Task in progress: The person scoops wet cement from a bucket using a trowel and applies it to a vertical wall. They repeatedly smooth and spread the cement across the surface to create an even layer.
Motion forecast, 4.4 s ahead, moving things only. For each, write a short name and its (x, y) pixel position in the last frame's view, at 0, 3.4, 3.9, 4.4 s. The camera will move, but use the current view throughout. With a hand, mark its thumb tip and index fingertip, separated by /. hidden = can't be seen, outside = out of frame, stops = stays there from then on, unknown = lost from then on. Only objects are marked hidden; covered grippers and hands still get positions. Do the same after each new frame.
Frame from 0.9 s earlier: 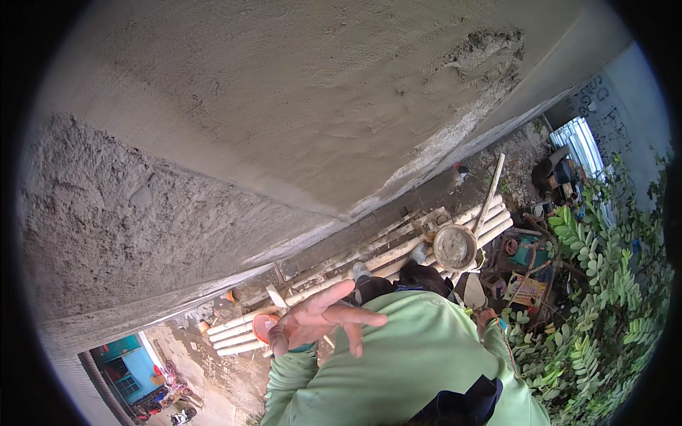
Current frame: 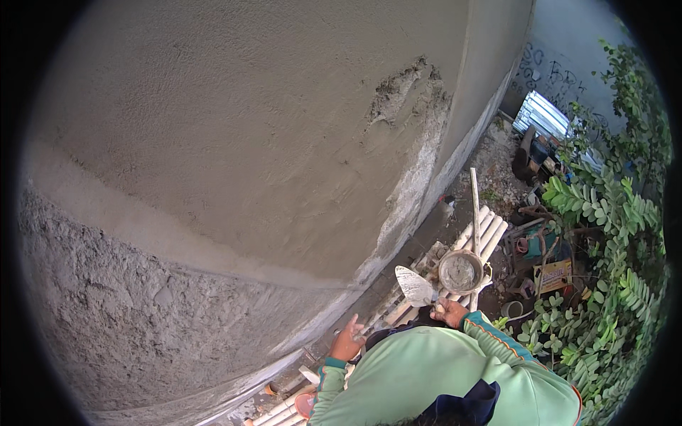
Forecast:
metal trowel with wooden handle: (421, 292) (460, 267) (485, 224) (415, 129)
left hand: (366, 338)/(355, 313) (258, 253)/(237, 256) (262, 250)/(240, 255) (268, 254)/(237, 253)
right hand: (431, 316)/(437, 308) (450, 274)/(451, 273) (474, 221)/(479, 211) (384, 154)/(395, 142)

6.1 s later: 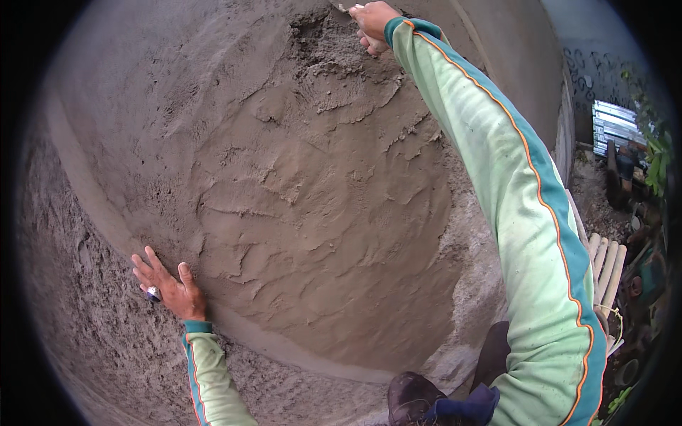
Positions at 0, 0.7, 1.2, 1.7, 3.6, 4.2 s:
metal trowel with wooden handle: (341, 6) (401, 15) (372, 77) (406, 26) (566, 330) (559, 93)
right hand: (350, 11)/(358, 24) (408, 23)/(419, 17) (405, 104)/(407, 85) (420, 41)/(427, 30) (558, 350)/(556, 347) (468, 86)/(505, 75)

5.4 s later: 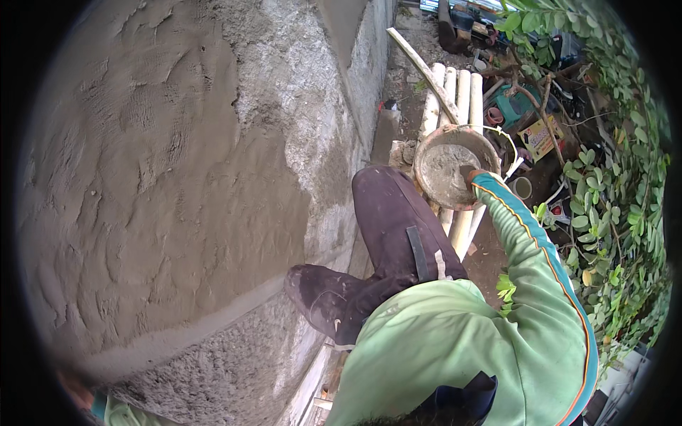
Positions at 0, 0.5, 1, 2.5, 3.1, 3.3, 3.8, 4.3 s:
metal trowel with wooden handle: (462, 168) (450, 186) (453, 155) outside hidden hidden hidden hidden
right hand: (473, 183)/(476, 182) (447, 191)/(446, 199) (447, 175)/(445, 172) outside unknown

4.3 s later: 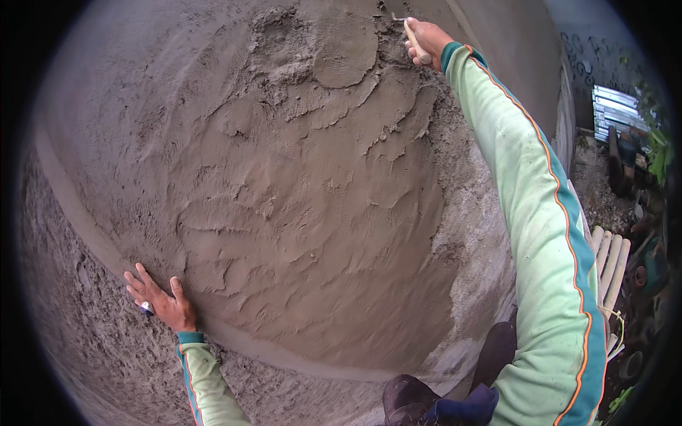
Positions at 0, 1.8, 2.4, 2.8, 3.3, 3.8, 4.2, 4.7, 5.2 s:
metal trowel with wooden handle: (392, 16) (416, 8) (421, 20) (421, 62) (421, 119) (406, 60) (393, 39) (411, 17) (423, 53)
right hand: (412, 19)/(406, 35) (426, 15)/(433, 30) (431, 34)/(441, 46) (441, 72)/(439, 88) (444, 149)/(454, 146) (431, 89)/(444, 82) (412, 60)/(417, 68) (426, 32)/(437, 35) (440, 72)/(449, 73)

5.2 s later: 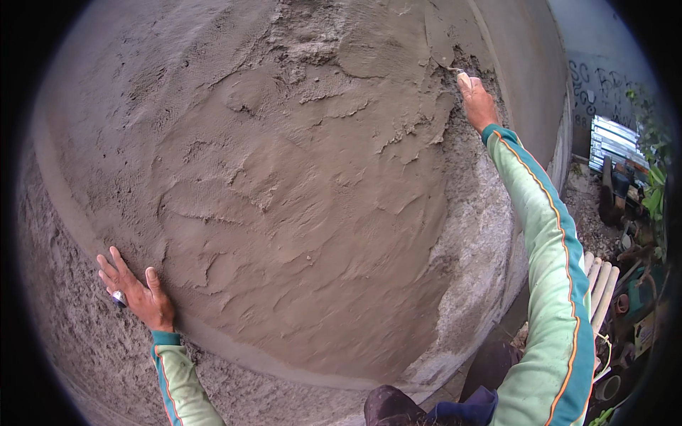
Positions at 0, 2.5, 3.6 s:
metal trowel with wooden handle: (444, 59) (555, 347) (471, 187)
right hand: (460, 81)/(467, 83) (547, 365)/(545, 361) (453, 228)/(467, 218)

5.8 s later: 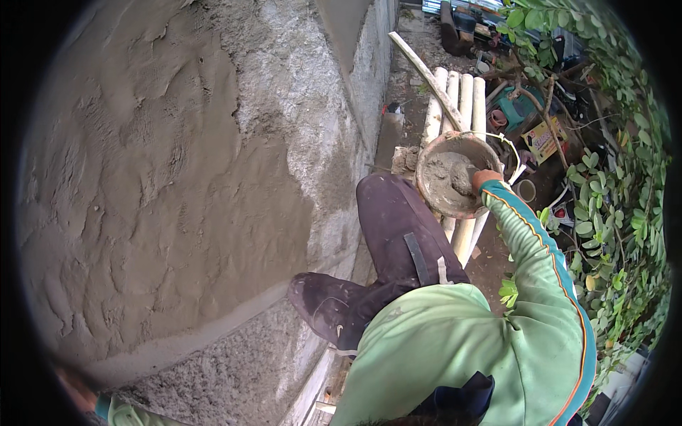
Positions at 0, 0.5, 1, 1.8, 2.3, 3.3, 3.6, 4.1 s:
metal trowel with wooden handle: (464, 179) (453, 182) (441, 144) outside outside outside outside outside
right hand: (478, 184)/(480, 182) (461, 196)/(464, 203) (436, 170)/(436, 165) outside (268, 2)/(274, 2) outside outside outside

